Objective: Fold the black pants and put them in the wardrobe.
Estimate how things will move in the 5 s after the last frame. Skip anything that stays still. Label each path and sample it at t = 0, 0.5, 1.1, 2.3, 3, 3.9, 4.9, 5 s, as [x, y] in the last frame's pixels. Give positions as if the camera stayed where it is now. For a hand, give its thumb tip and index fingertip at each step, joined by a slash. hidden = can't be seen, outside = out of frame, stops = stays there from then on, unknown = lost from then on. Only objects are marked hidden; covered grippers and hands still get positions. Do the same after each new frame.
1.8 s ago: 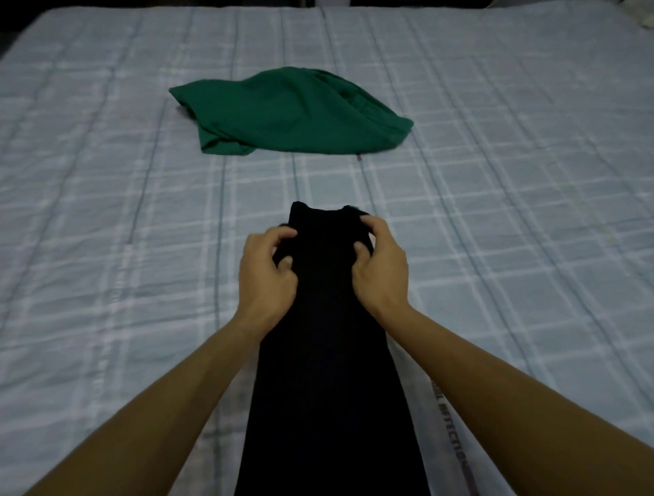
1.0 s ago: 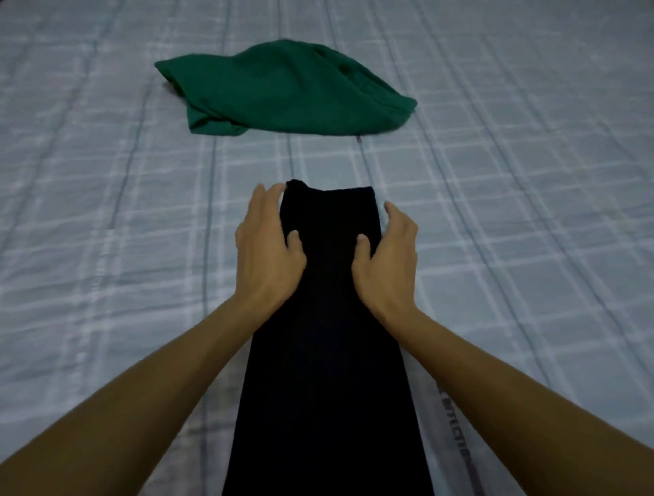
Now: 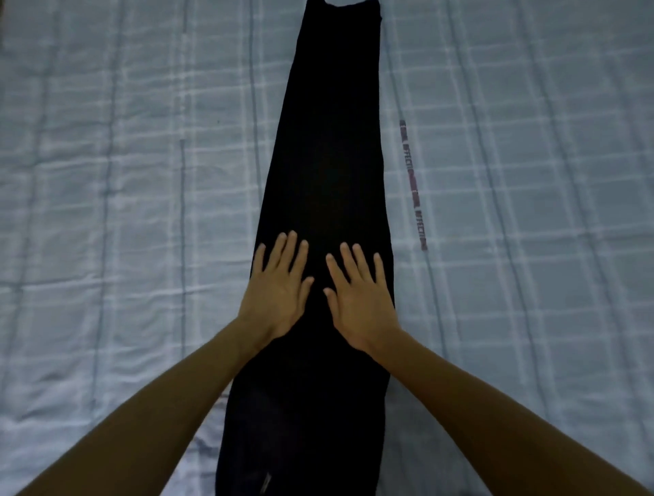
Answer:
black pants: [322, 245] [322, 245] [322, 245] [331, 197] [325, 230] [327, 228] [318, 252] [317, 242]
left hand: [307, 275]/[298, 246] [272, 417]/[269, 374] outside [287, 430]/[295, 375] [250, 319]/[266, 281] [277, 372]/[305, 335] [293, 341]/[301, 303] [294, 302]/[305, 285]
right hand: [328, 289]/[332, 260] [318, 413]/[331, 364] outside [332, 425]/[332, 372] [361, 364]/[352, 325] [334, 375]/[311, 341] [327, 334]/[320, 302] [329, 305]/[318, 274]

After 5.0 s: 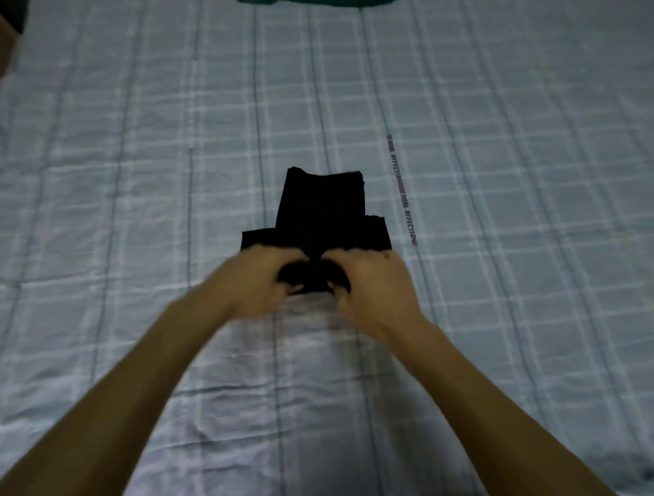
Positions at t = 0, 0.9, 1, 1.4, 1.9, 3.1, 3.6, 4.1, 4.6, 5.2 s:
black pants: [319, 235] [316, 157] [315, 158] [318, 161] outside hidden hidden hidden hidden hidden
left hand: [303, 280]/[312, 267] [326, 215]/[313, 153] [316, 209]/[310, 156] [284, 209]/[300, 160] outside unknown
right hand: [334, 284]/[324, 257] [315, 211]/[321, 150] [318, 205]/[323, 151] [346, 184]/[331, 141] [88, 104]/outside unknown

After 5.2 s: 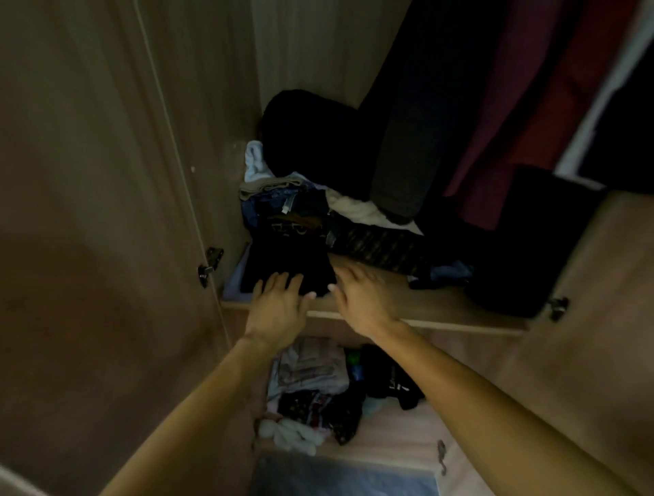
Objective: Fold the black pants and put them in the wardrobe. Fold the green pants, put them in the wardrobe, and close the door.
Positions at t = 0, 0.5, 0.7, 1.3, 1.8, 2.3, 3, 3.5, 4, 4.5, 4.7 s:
left hand: [311, 291]/[299, 276] [427, 476]/[395, 413] outside unknown
right hand: [333, 284]/[337, 270] [460, 461]/[467, 419] outside unknown

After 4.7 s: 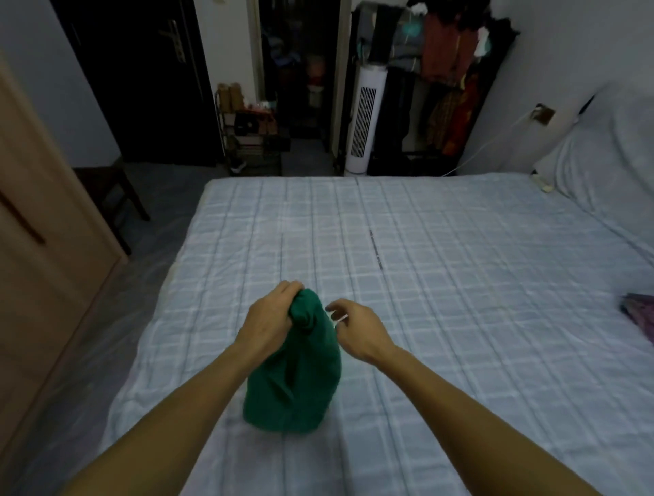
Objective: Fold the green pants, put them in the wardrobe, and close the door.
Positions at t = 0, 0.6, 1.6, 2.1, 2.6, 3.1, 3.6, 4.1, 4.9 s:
green pants: [295, 368] [307, 458] outside outside [402, 410] [491, 381] [419, 404] [442, 358] [416, 249]
left hand: [288, 309]/[304, 291] [237, 379]/[272, 360] outside [533, 396]/[519, 404] [393, 303]/[349, 312] [491, 301]/[511, 271] [532, 207]/[555, 183] [451, 284]/[425, 271] [361, 78]/[368, 76]
right hand: [340, 324]/[325, 309] [332, 480]/[375, 355] outside outside [592, 327]/[590, 367] [595, 180]/[576, 183] [582, 209]/[554, 167] [623, 126]/[576, 115] [607, 60]/[587, 59]

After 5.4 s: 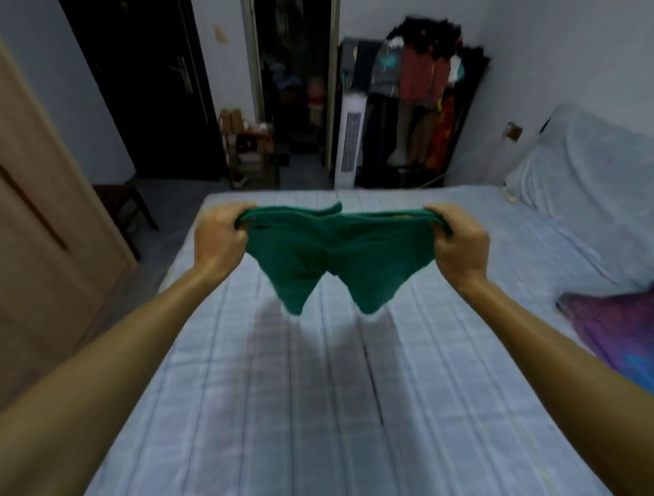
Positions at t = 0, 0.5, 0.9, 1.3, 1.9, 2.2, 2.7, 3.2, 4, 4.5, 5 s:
green pants: [335, 254] [329, 465] [328, 493] [326, 482] outside outside [277, 483] [277, 483] [288, 433] [288, 442] [283, 433]
left hand: [240, 225]/[253, 210] outside outside outside outside outside outside [307, 487]/[308, 463] [298, 357]/[304, 354] [287, 368]/[278, 363] [255, 341]/[252, 340]
right hand: [437, 223]/[429, 209] outside outside outside outside outside outside [337, 481]/[341, 459] [311, 386]/[329, 361] [304, 359]/[315, 355] [293, 337]/[302, 328]

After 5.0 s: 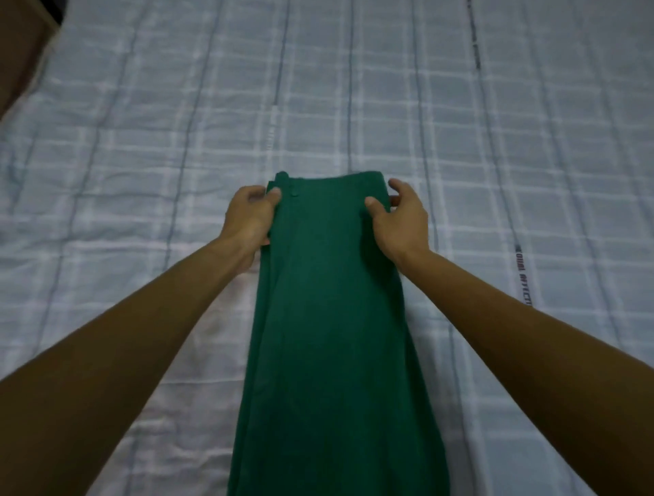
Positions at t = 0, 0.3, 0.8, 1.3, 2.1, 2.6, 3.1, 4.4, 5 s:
green pants: [332, 373] [331, 371] [329, 381] [323, 412] [323, 412] [323, 412] [331, 415] [325, 369] [329, 398]
left hand: [279, 190]/[270, 187] [279, 204]/[271, 168] [275, 226]/[278, 230] [304, 367]/[308, 329] outside outside outside outside outside
right hand: [373, 193]/[392, 174] [373, 220]/[391, 199] [330, 284]/[337, 250] [328, 393]/[337, 341] outside outside outside outside outside

